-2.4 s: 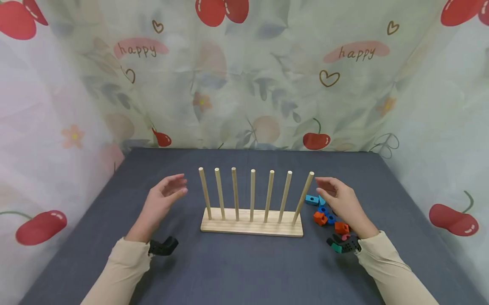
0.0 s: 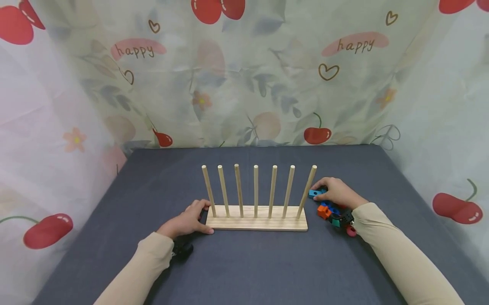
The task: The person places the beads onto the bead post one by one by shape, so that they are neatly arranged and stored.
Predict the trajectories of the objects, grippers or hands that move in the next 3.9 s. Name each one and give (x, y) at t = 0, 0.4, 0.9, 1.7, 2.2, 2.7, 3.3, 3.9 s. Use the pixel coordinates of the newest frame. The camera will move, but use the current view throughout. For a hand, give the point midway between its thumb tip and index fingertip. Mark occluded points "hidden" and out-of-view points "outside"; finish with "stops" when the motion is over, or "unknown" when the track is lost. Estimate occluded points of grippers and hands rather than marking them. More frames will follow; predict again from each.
light blue half-round bead: (315, 194) (318, 180) (324, 146) (285, 137) (251, 150) (242, 158) (240, 161) (237, 163)
right hand: (310, 193) (312, 180) (320, 145) (282, 136) (250, 149) (240, 159) (239, 161) (236, 163)

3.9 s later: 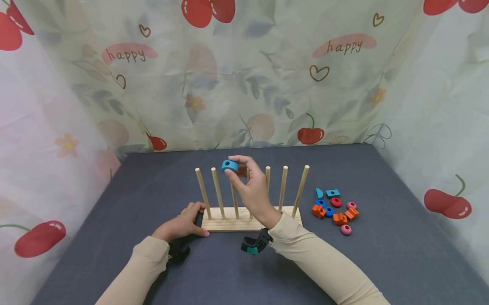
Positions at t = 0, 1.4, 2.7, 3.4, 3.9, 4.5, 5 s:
light blue half-round bead: (230, 165) (234, 196) (237, 214) stops
right hand: (229, 165) (235, 192) (238, 209) (238, 210) (238, 212) (250, 214) (283, 208)

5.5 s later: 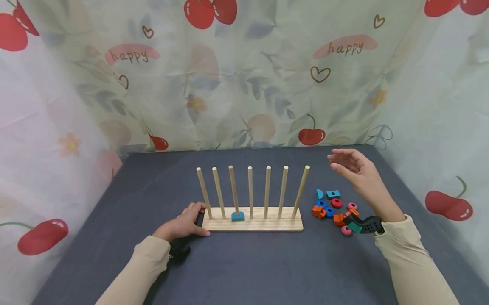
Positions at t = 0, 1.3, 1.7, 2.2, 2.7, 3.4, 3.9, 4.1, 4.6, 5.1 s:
light blue half-round bead: (319, 194) (320, 194) (319, 193) (323, 176) (324, 153) (311, 147) (266, 155) (256, 156) (236, 162) (232, 166)
right hand: (327, 159) (313, 192) (313, 191) (316, 175) (319, 148) (309, 143) (265, 156) (256, 158) (234, 162) (231, 167)

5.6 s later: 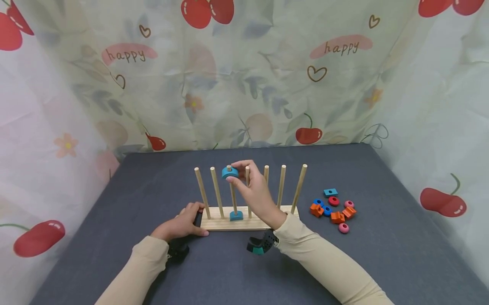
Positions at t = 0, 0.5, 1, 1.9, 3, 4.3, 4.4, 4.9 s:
light blue half-round bead: (230, 172) (234, 200) (236, 212) stops
right hand: (231, 172) (235, 197) (236, 209) (236, 210) (285, 184) (319, 187) (319, 188) (317, 192)

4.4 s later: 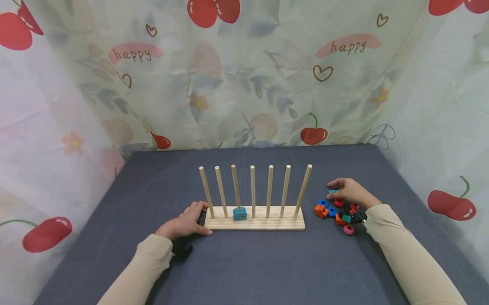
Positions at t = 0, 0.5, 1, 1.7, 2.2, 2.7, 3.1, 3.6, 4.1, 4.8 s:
light blue half-round bead: (334, 191) (333, 192) (333, 177) (333, 147) (301, 148) (258, 160) (238, 163) (234, 166) (233, 166) (236, 187)
right hand: (324, 189) (322, 192) (323, 180) (327, 142) (298, 144) (255, 160) (236, 163) (234, 166) (231, 166) (236, 184)

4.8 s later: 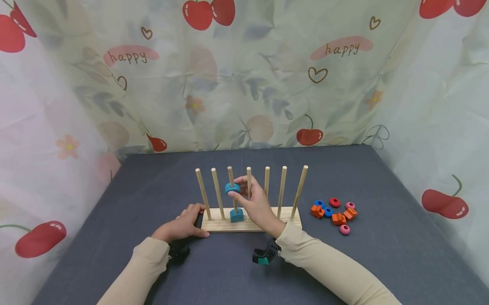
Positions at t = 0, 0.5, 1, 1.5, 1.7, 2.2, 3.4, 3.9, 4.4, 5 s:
light blue half-round bead: (232, 188) (235, 203) (236, 210) stops
right hand: (232, 186) (234, 200) (236, 208) (236, 209) (236, 209) (239, 209) (338, 179) (331, 182) (340, 199) (340, 198)

